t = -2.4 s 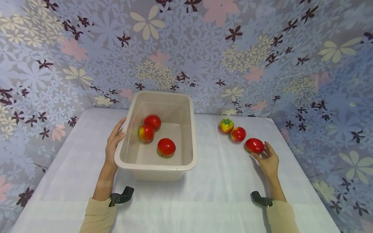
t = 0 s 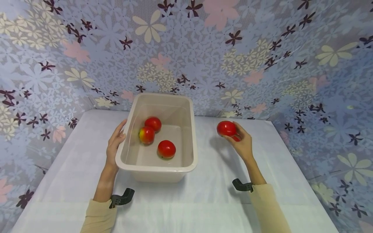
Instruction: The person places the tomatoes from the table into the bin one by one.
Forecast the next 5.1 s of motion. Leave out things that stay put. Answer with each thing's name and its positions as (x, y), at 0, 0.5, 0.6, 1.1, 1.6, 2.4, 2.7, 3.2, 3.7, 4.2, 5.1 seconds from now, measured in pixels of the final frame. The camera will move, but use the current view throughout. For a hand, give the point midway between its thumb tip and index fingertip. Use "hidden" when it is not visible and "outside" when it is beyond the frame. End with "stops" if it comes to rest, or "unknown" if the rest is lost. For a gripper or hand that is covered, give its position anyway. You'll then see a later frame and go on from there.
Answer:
red tomato with yellow-green top: (227, 129) (217, 126) (215, 125) (209, 122) (198, 120) (181, 123) (180, 124) (173, 139) stops
right hand: (233, 129) (224, 126) (223, 125) (217, 122) (206, 121) (190, 124) (188, 124) (193, 125) (210, 122) (227, 120) (239, 127)

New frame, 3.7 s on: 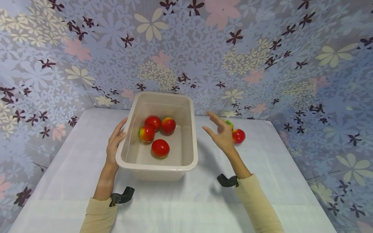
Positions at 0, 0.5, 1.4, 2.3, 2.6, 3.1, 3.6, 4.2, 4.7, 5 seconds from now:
red tomato with yellow-green top: (238, 136) (238, 136) (238, 136) (237, 136) (238, 136) (231, 124) (209, 120) (186, 126) (182, 130) (182, 132)
right hand: (210, 121) (227, 119) (239, 127) (241, 134) (242, 134) (236, 124) (214, 121) (193, 127) (188, 130) (187, 131)

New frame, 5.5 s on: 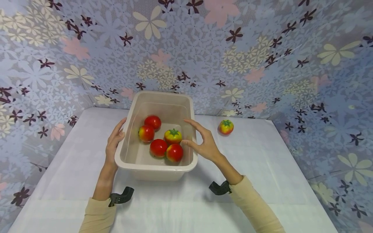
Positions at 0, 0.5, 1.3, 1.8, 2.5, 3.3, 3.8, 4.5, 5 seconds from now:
red tomato with yellow-green top: (226, 127) (226, 127) (226, 127) (226, 127) (226, 128) (222, 123) (209, 115) (188, 118) (185, 120)
right hand: (190, 130) (221, 117) (233, 123) (232, 124) (231, 127) (228, 123) (217, 116) (198, 119) (194, 121)

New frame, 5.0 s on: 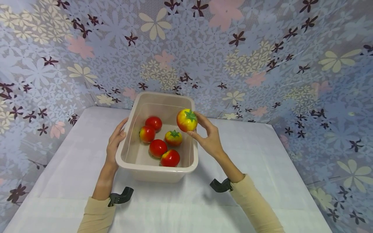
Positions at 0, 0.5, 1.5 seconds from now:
red tomato with yellow-green top: (187, 120) (183, 124) (175, 150)

